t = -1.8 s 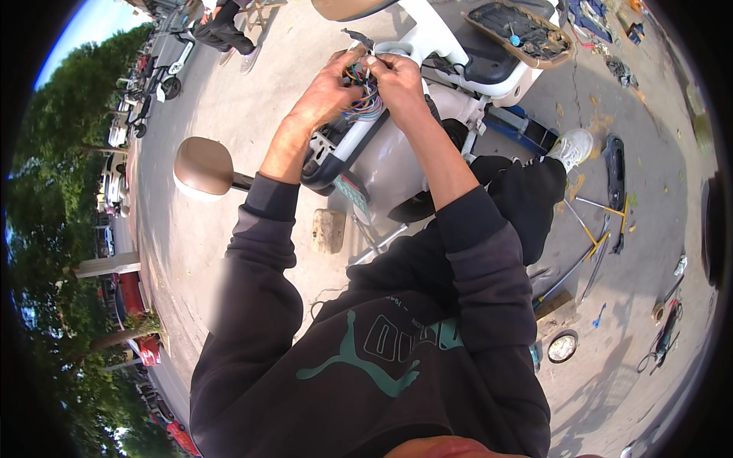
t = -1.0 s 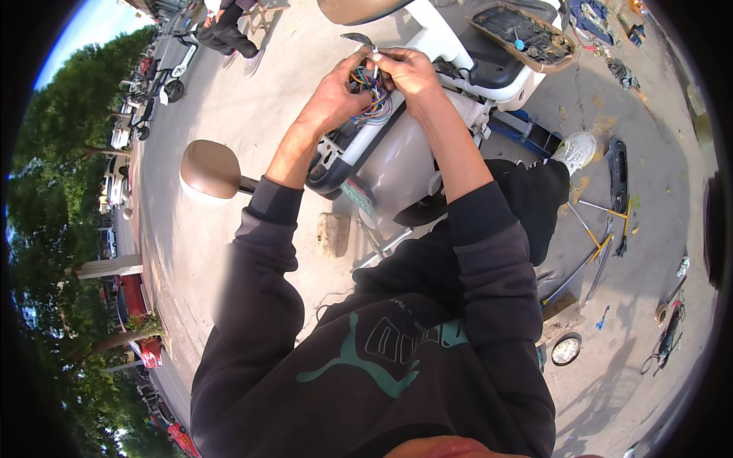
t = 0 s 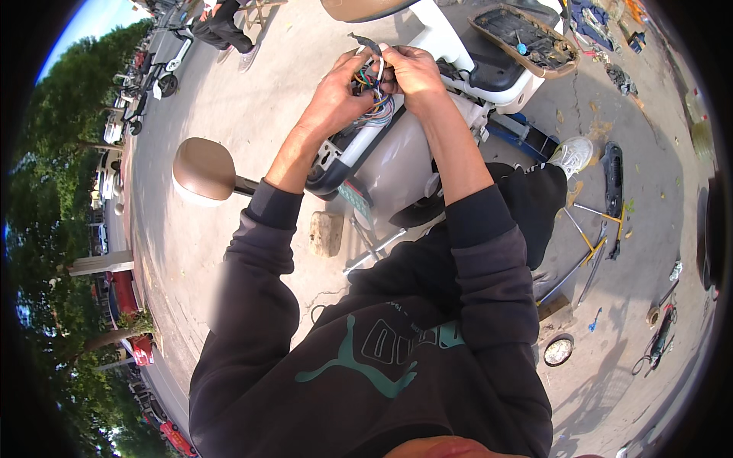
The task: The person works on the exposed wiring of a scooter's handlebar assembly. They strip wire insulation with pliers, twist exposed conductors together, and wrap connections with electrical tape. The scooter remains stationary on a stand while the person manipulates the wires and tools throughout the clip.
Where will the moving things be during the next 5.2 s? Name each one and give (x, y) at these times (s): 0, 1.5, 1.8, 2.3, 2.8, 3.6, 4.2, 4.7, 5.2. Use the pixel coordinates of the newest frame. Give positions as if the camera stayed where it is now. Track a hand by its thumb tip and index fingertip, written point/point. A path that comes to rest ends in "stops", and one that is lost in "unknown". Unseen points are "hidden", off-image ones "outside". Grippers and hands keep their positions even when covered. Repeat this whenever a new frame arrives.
multicolored wiring bundle: (371, 88) (374, 90) (378, 89) (377, 93) (380, 87) (381, 81) (358, 109) (358, 109) (350, 113)
left hand: (369, 94)/(374, 58) (361, 105)/(351, 93) (366, 101)/(355, 94) (358, 107)/(351, 99) (363, 109)/(354, 101) (370, 93)/(367, 86) (264, 118)/(272, 94) (297, 209)/(289, 193) (291, 209)/(281, 203)
right hand: (378, 44)/(374, 56) (363, 69)/(357, 75) (358, 65)/(360, 68) (348, 89)/(353, 90) (358, 70)/(358, 79) (363, 60)/(358, 73) (378, 83)/(379, 82) (401, 138)/(401, 133) (376, 165)/(387, 151)

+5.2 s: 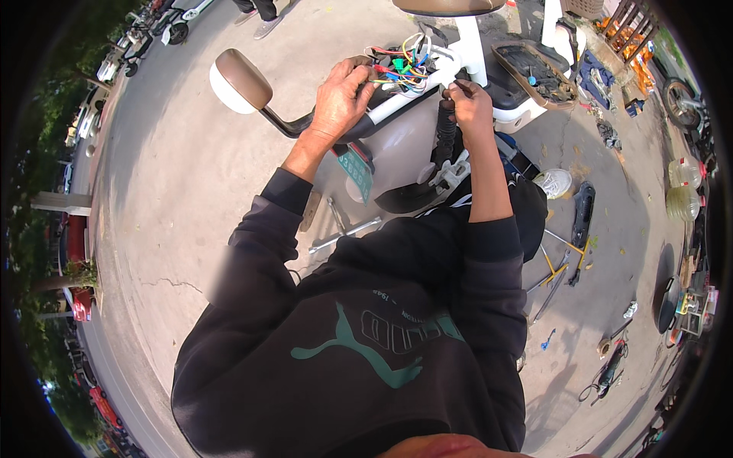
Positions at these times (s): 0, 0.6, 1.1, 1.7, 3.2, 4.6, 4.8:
left hand: (376, 87)/(373, 76) (409, 125)/(412, 115) (397, 67)/(400, 52) (405, 87)/(405, 77) (471, 59)/(459, 44) (440, 34)/(437, 33) (454, 44)/(447, 44)
right hand: (450, 85)/(453, 84) (431, 83)/(423, 93) (459, 75)/(447, 77) (458, 76)/(450, 80) (467, 95)/(463, 90) (472, 50)/(469, 44) (471, 42)/(467, 38)

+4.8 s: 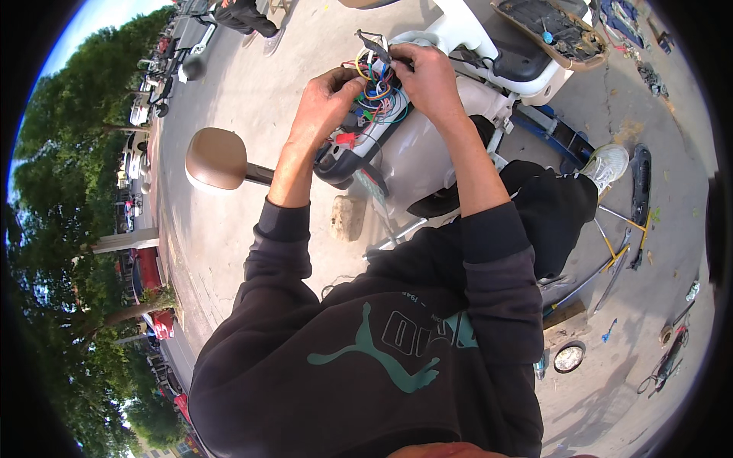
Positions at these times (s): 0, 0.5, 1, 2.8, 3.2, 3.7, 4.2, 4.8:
white connector with short taped wires: hidden hidden hidden (432, 202) (428, 202) (411, 211) (381, 281) (397, 346)
left hand: (361, 82)/(361, 78) (345, 105)/(345, 83) (339, 99)/(348, 90) (429, 234)/(427, 212) (410, 183)/(423, 178) (398, 186)/(411, 178) (398, 180)/(410, 173) (363, 333)/(367, 307)
right hand: (393, 59)/(387, 53) (373, 76)/(372, 70) (386, 94)/(377, 85) (431, 199)/(418, 192) (420, 206)/(424, 192) (402, 213)/(401, 208) (376, 275)/(391, 278) (392, 353)/(397, 349)

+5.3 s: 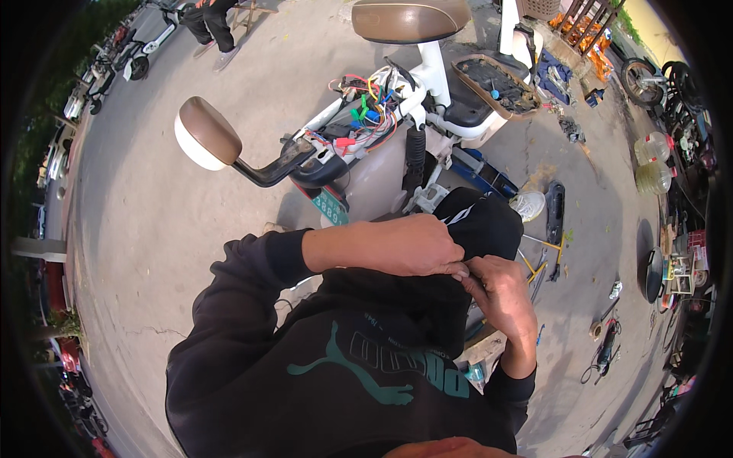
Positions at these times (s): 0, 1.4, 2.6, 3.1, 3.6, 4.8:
white connector with short taped wires: (463, 263) (458, 66) (448, 83) (457, 82) (485, 82) (548, 132)
left hand: (456, 271)/(437, 255) (452, 66)/(450, 69) (440, 80)/(442, 85) (449, 76)/(450, 81) (483, 83)/(483, 82) (548, 135)/(543, 137)
right hand: (462, 270)/(471, 269) (479, 75)/(474, 72) (472, 90)/(468, 100) (489, 97)/(480, 101) (498, 85)/(489, 98) (526, 288)/(523, 294)

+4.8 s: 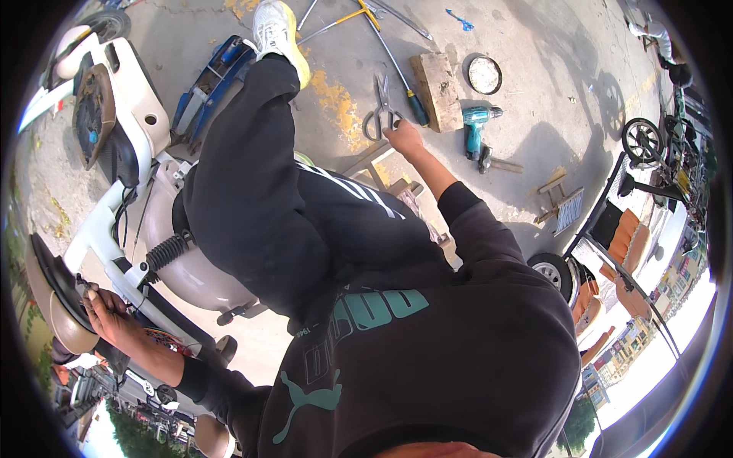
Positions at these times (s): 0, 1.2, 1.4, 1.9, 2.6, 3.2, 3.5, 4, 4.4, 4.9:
white connector with short taped wires: (87, 293) (53, 284) (66, 355) (89, 380) (118, 400) (109, 382) (100, 378) (100, 378) (112, 383) (126, 380)
large black scissors: (384, 111) (138, 127) (52, 165) (112, 377) (123, 390) (107, 372) (79, 324) (91, 290) (98, 300) (98, 300)
left hand: (90, 291)/(96, 284) (53, 291)/(54, 278) (66, 359)/(64, 344) (89, 385)/(90, 375) (121, 407)/(118, 395) (112, 388)/(113, 379) (103, 384)/(103, 374) (103, 384)/(102, 374) (116, 387)/(117, 380) (129, 384)/(130, 374)
right hand: (383, 126)/(395, 123) (269, 99)/(287, 98) (70, 190)/(79, 137) (125, 391)/(116, 372) (129, 394)/(126, 381) (112, 373)/(113, 364) (85, 324)/(79, 308) (96, 285)/(93, 277) (113, 391)/(112, 375) (128, 385)/(126, 379)

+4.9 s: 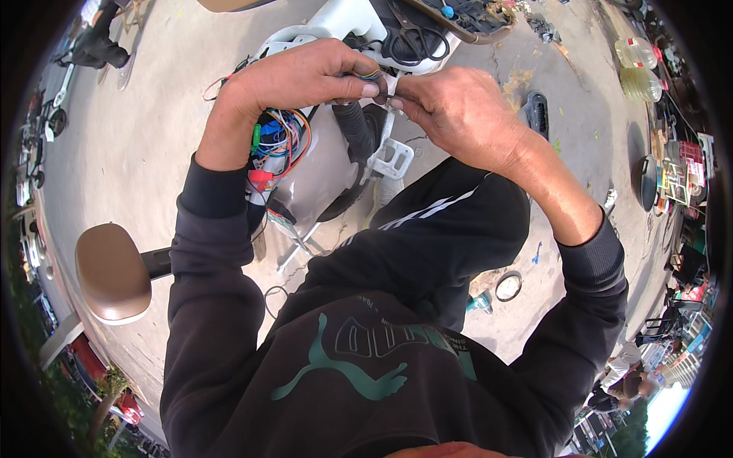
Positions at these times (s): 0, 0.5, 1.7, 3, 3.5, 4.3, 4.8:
white connector with short taped wires: (379, 82) (365, 93) (336, 65) (329, 1) (359, 43) (369, 54) (381, 64)
left hand: (375, 90)/(371, 91) (360, 99)/(366, 97) (328, 74)/(350, 69) (338, 12)/(350, 10) (368, 53)/(371, 38) (367, 65)/(372, 60) (381, 70)/(371, 62)
right hand: (401, 100)/(417, 102) (394, 113)/(409, 115) (372, 61)/(375, 72) (390, 53)/(383, 53) (400, 71)/(393, 55) (391, 70)/(396, 70) (406, 64)/(403, 76)

